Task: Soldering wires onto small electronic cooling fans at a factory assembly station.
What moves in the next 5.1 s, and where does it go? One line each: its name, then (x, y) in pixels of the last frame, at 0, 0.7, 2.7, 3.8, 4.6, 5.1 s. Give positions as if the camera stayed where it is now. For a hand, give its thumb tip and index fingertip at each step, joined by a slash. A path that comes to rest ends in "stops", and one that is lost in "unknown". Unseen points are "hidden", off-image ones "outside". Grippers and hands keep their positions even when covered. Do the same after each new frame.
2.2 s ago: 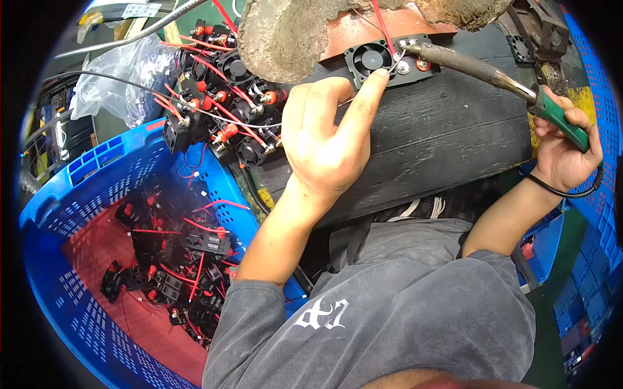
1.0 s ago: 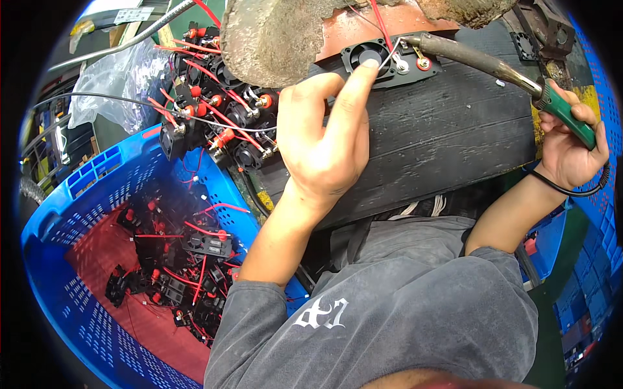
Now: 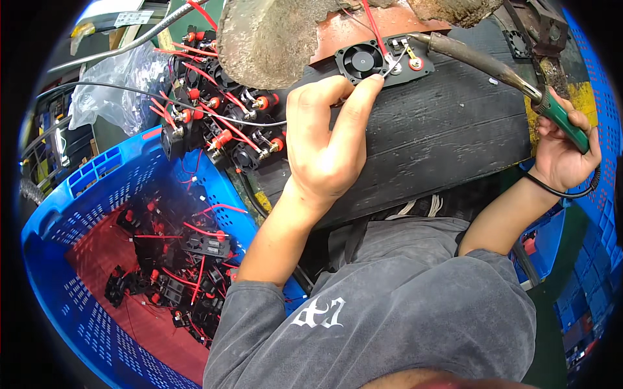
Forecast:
silver solder wire: (245, 123) (246, 122) hidden (251, 119) (250, 109) (249, 107)
right hand: (596, 137)/(575, 111) (592, 134)/(570, 109) (591, 132)/(570, 110) (590, 130)/(569, 110) stops

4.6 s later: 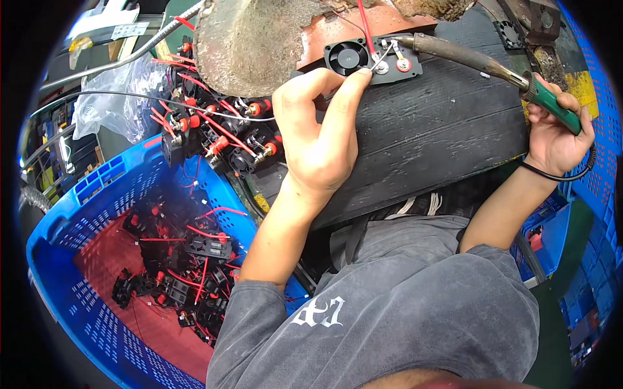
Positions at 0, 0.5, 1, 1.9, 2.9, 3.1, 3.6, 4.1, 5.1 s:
green-handled soldering iron: (498, 70) (499, 71) (499, 72) (516, 71) (534, 88) (536, 88) (531, 81) (537, 87) (539, 91)
silver solder wire: (237, 118) (237, 116) (235, 117) (231, 129) (240, 141) stops
black fan assembly with red wire: (371, 58) (371, 58) (371, 58) (371, 58) (403, 82) (411, 121) (338, 268) (121, 183) (163, 102)
left hand: (350, 101)/(359, 74) (349, 100)/(357, 71) (343, 101)/(354, 73) (330, 102)/(335, 62) (363, 110)/(370, 61) (368, 150)/(379, 105) (299, 281)/(301, 254) (131, 202)/(106, 191) (165, 102)/(157, 96)
right hand: (587, 116)/(561, 93) (587, 117)/(563, 95) (587, 119)/(562, 97) (593, 128)/(576, 105) (595, 144)/(581, 126) (595, 145)/(582, 127) (589, 140)/(575, 119) (588, 147)/(579, 130) (589, 149)/(578, 130)

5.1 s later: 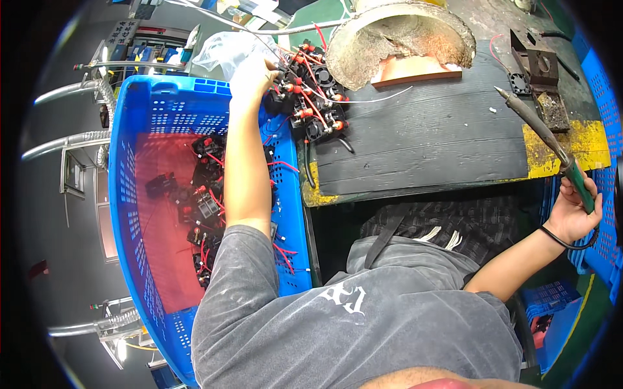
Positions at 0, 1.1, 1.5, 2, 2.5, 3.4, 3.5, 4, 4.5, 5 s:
black fan assembly with red wire: hidden (204, 142) (191, 142) (171, 146) (299, 135) (423, 75) (425, 76) (422, 86) stops
left hand: (278, 75)/(273, 69) (205, 149)/(205, 132) (194, 144)/(184, 134) (166, 143)/(155, 141) (292, 145)/(275, 115) (431, 88)/(425, 82) (433, 94)/(426, 87) (409, 105)/(401, 78) (365, 119)/(374, 107) (376, 104)/(391, 85)
right hand: (597, 197)/(585, 175) (596, 196)/(587, 176) (596, 196)/(587, 177) (596, 196)/(587, 177) (596, 200)/(586, 181) (600, 209)/(591, 187) (600, 209)/(591, 186) (599, 205)/(590, 185) (598, 201)/(587, 180) (598, 195)/(583, 171)

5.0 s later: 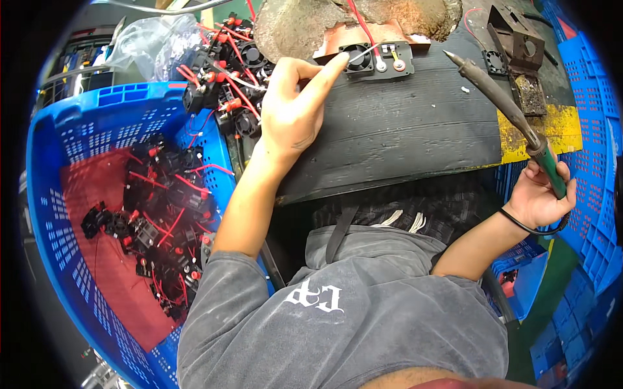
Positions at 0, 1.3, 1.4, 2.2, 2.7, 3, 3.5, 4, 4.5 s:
green-handled soldering iron: (520, 121) (500, 100) stops
right hand: (575, 186)/(562, 163) (580, 168)/(552, 133) stops

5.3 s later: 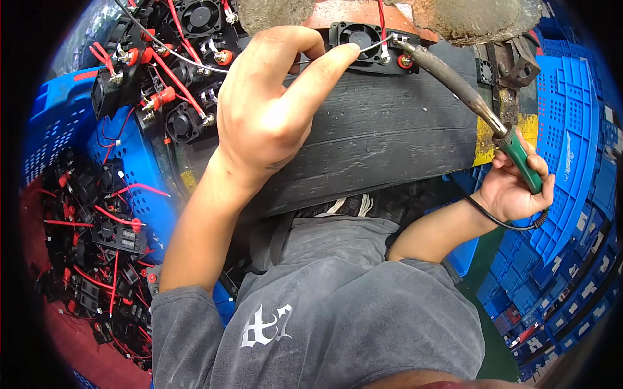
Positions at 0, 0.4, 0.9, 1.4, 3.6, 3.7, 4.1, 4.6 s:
green-handled soldering iron: (485, 111) (487, 111) (487, 104) (497, 108) (477, 98) (477, 97) (478, 101) (477, 104)
silver solder wire: (206, 67) (197, 73) (198, 71) (209, 64) (220, 46) (220, 46) (223, 47) (225, 51)
left hand: (319, 75)/(348, 50) (314, 78)/(345, 51) (306, 72)/(345, 50) (326, 62)/(360, 51) (331, 60)/(360, 47) (329, 61)/(360, 47) (327, 65)/(361, 50) (328, 69)/(360, 55)
right hand: (553, 183)/(534, 157) (558, 177)/(539, 153) (559, 175)/(541, 150) (554, 177)/(540, 151) (541, 155)/(524, 130) (541, 156)/(524, 130) (542, 157)/(524, 134) (542, 157)/(524, 137)

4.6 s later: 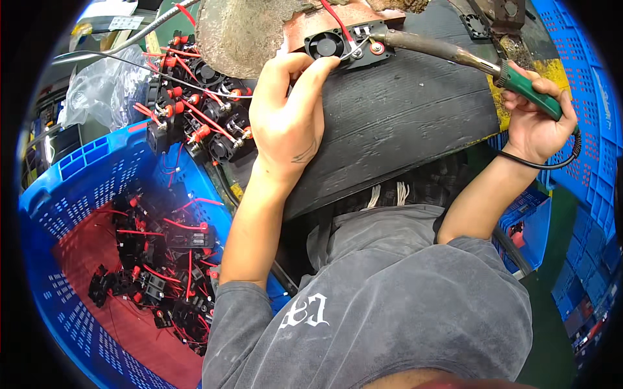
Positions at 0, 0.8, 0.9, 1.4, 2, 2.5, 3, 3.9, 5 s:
green-handled soldering iron: (479, 62) (482, 64) (482, 62) (485, 61) (488, 68) (497, 71) (502, 73) (520, 111) (537, 105)
silver solder wire: (222, 95) (221, 97) (220, 98) (217, 103) (200, 117) stops
black fan assembly with red wire: (348, 46) (348, 46) (348, 46) (348, 46) (348, 46) (350, 45) (360, 58) (409, 103) (413, 105)
left hand: (315, 79)/(329, 59) (313, 83)/(328, 62) (312, 82)/(326, 61) (312, 85)/(319, 68) (306, 72)/(306, 51) (341, 62)/(321, 36) (356, 75)/(332, 46) (388, 118)/(390, 77) (387, 125)/(393, 81)
right hand: (568, 100)/(537, 81) (570, 103)/(540, 83) (570, 103)/(541, 82) (570, 103)/(542, 81) (566, 109)/(543, 89) (568, 117)/(549, 96) (571, 120)/(551, 100) (589, 138)/(573, 133) unknown

